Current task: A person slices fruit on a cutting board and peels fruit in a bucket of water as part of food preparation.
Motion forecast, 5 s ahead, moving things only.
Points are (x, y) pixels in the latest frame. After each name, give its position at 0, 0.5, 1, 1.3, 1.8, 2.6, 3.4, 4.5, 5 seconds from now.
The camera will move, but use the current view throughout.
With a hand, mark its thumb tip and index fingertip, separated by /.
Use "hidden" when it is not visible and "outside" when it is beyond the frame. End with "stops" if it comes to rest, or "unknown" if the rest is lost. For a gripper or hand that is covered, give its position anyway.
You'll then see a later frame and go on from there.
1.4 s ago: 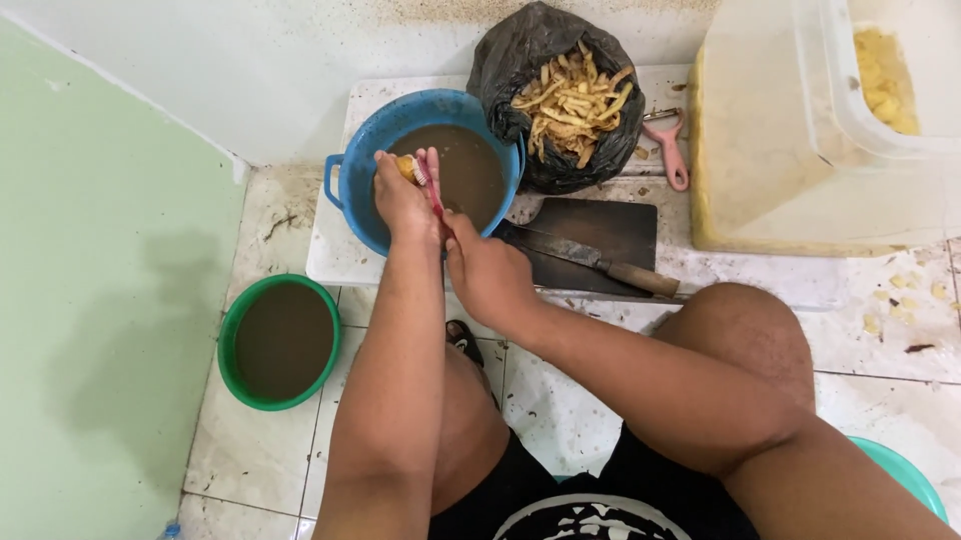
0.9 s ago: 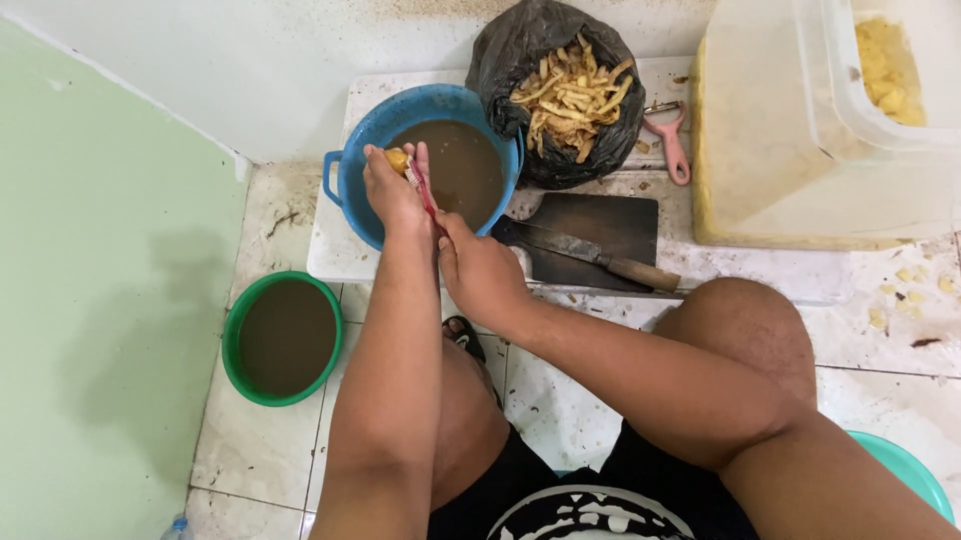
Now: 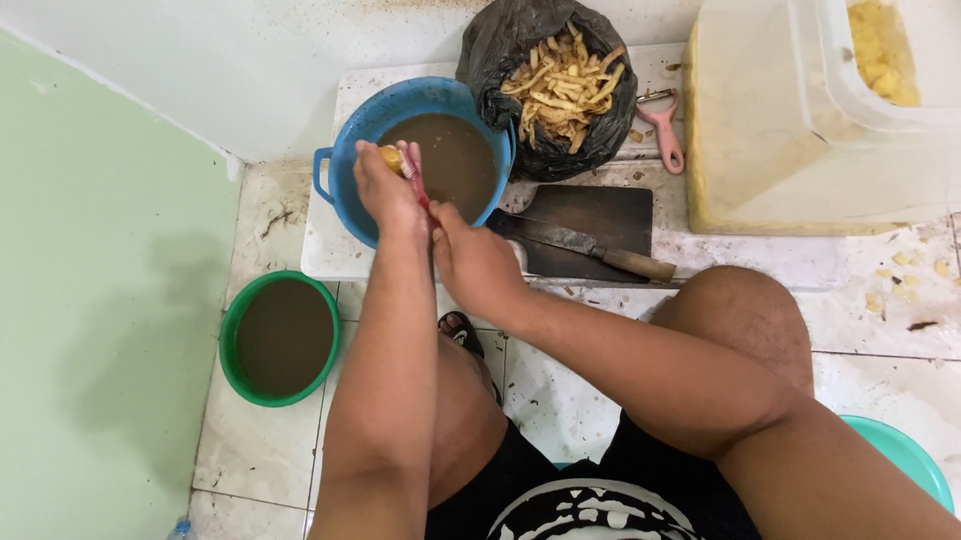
small yellow-brown potato: (390, 158) (397, 150) (386, 151) (409, 155) (398, 164) (412, 156) (402, 160) (382, 142) (384, 153)
red toothbrush: (420, 193) (429, 198) (419, 203) (428, 172) (426, 190) (433, 189) (426, 191) hidden (417, 180)
left hand: (360, 144)/(370, 146) (363, 132)/(383, 133) (354, 134)/(367, 141) (383, 138)/(391, 141) (369, 147)/(378, 151) (383, 142)/(386, 143) (385, 147)/(385, 146) (416, 134)/(358, 104) (363, 138)/(369, 132)
right hand: (435, 236)/(429, 217) (443, 221)/(433, 205) (438, 229)/(423, 209) (441, 214)/(431, 190) (447, 223)/(437, 205) (445, 226)/(433, 206) (439, 227)/(426, 211) (468, 206)/(470, 214) (441, 208)/(423, 180)

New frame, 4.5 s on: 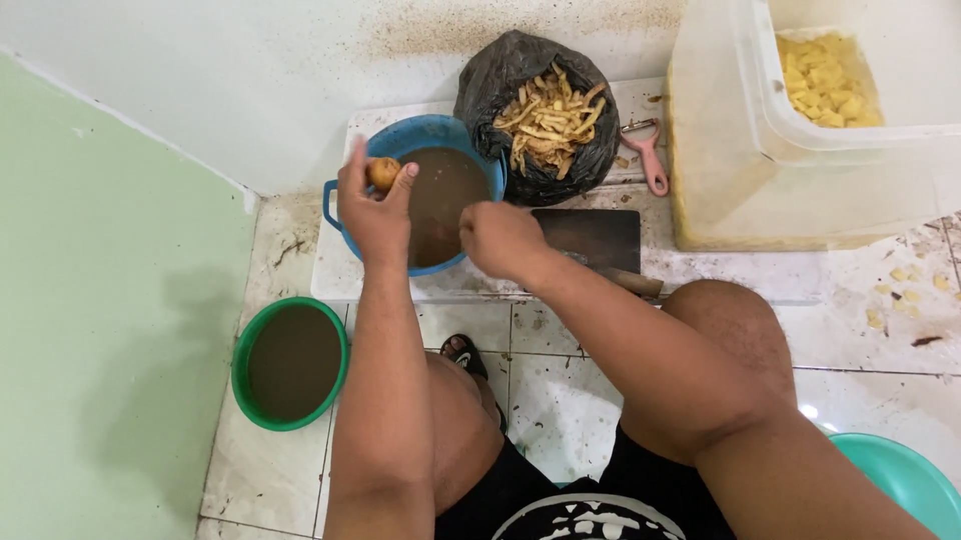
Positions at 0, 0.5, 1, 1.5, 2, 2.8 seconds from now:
left hand: (414, 164)/(361, 140) (367, 169)/(373, 164) (387, 164)/(389, 164) (402, 171)/(401, 167) (396, 161)/(399, 165) (378, 169)/(401, 168)
right hand: (462, 229)/(465, 236) (435, 229)/(420, 205) (430, 243)/(420, 215) (437, 241)/(428, 214) (440, 247)/(437, 229) (440, 240)/(431, 211)

